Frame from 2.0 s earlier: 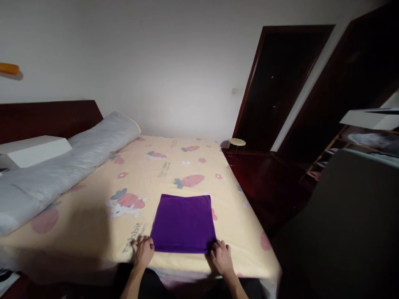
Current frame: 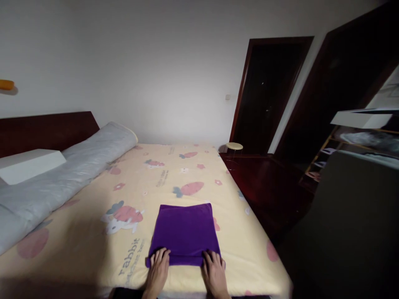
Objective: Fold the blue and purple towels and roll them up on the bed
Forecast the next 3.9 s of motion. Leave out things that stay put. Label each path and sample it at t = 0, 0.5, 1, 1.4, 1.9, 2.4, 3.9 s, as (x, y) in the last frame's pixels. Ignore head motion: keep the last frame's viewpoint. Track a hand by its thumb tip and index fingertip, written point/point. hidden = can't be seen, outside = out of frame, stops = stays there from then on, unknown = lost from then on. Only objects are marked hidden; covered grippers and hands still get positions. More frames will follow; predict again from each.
left hand: (165, 258)/(171, 251) (167, 259)/(174, 252) (159, 260)/(163, 252) (166, 258)/(171, 244) (165, 257)/(166, 244) (168, 258)/(175, 243) (177, 252)/(186, 236)
right hand: (204, 261)/(201, 251) (182, 263)/(180, 253) (205, 259)/(205, 246) (178, 266)/(174, 252) (201, 255)/(200, 243) (180, 262)/(176, 250) (187, 252)/(184, 237)

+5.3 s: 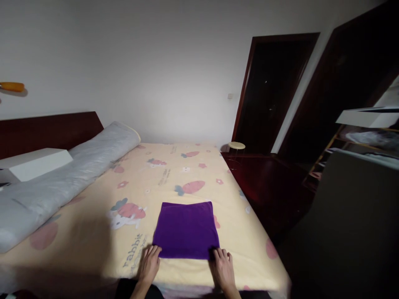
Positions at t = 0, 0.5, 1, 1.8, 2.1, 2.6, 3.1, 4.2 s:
left hand: (154, 259)/(163, 251) (155, 263)/(161, 263) (155, 259)/(160, 251) (166, 257)/(171, 251) (179, 259)/(186, 255) (172, 256)/(178, 247) (160, 254)/(162, 243) (168, 246)/(170, 234)
right hand: (216, 260)/(211, 253) (220, 264)/(216, 262) (219, 260)/(214, 249) (208, 260)/(204, 250) (196, 262)/(190, 255) (209, 255)/(207, 246) (208, 250)/(209, 240) (204, 241)/(205, 232)

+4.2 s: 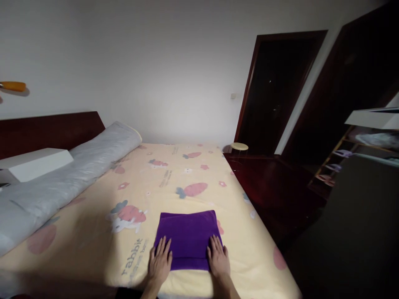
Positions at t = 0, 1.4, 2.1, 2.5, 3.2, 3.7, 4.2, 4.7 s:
left hand: (169, 252)/(171, 239) (163, 243)/(167, 231) (183, 245)/(189, 232) (163, 234)/(165, 223) (160, 273)/(167, 258) (162, 254)/(167, 251) (181, 253)/(188, 249) (165, 248)/(169, 239)
right hand: (207, 248)/(207, 237) (199, 243)/(199, 233) (190, 244)/(187, 233) (214, 232)/(216, 224) (219, 274)/(212, 263) (216, 254)/(213, 254) (197, 258)/(191, 251) (210, 250)/(206, 242)

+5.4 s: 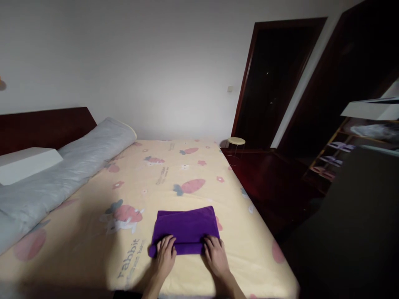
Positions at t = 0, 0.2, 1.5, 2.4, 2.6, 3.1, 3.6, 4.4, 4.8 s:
left hand: (172, 248)/(177, 240) (185, 249)/(193, 246) (180, 244)/(181, 232) (173, 232)/(175, 220) (179, 232)/(182, 221) (181, 228)/(183, 218) (166, 224)/(165, 215) (170, 226)/(167, 216) (167, 223)/(166, 212)
right hand: (206, 245)/(202, 241) (193, 246)/(190, 248) (196, 238)/(195, 229) (196, 229)/(194, 220) (189, 231)/(187, 222) (185, 228)/(183, 219) (199, 217)/(201, 208) (205, 218)/(206, 210) (211, 213)/(211, 206)

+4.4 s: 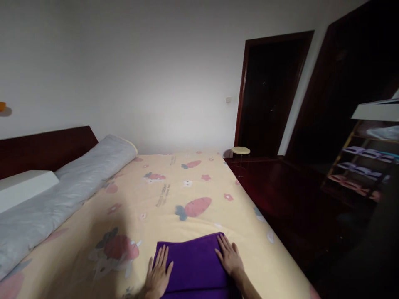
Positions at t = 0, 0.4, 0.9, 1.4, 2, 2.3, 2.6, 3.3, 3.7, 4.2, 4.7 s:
purple towel: (193, 270) (194, 272) (191, 271) (191, 271) (191, 295) (191, 289) (190, 289) (191, 286) (190, 284) (194, 283) (191, 287)
left hand: (172, 263)/(168, 248) (168, 260)/(166, 244) outside/(185, 293) outside/(171, 286) outside outside/(179, 295) outside/(183, 294) outside/(165, 281) (176, 286)/(174, 266) (168, 282)/(170, 263) outside
right hand: (214, 250)/(214, 238) (221, 242)/(220, 233) outside/(200, 296) outside/(220, 290) outside outside outside/(202, 296) (217, 292)/(217, 276) (199, 282)/(198, 265) (216, 265)/(214, 250) outside/(207, 298)

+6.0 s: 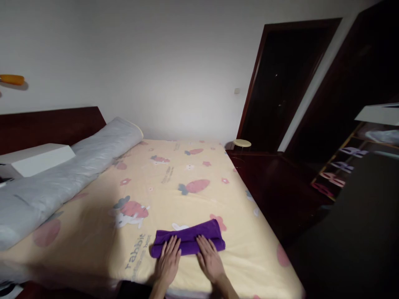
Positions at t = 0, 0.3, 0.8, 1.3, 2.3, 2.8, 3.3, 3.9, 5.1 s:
left hand: (177, 253)/(180, 240) (171, 246)/(172, 234) (167, 257)/(172, 239) (161, 250)/(169, 240) (178, 242)/(180, 228) (164, 247)/(169, 229) (175, 241)/(179, 226) (156, 238)/(165, 229) (163, 239)/(170, 226)
right hand: (200, 254)/(196, 238) (211, 247)/(212, 231) (215, 252)/(208, 236) (213, 247)/(209, 239) (194, 243)/(191, 229) (208, 240)/(207, 225) (194, 239)/(190, 226) (213, 237)/(207, 225) (205, 238)/(201, 225)

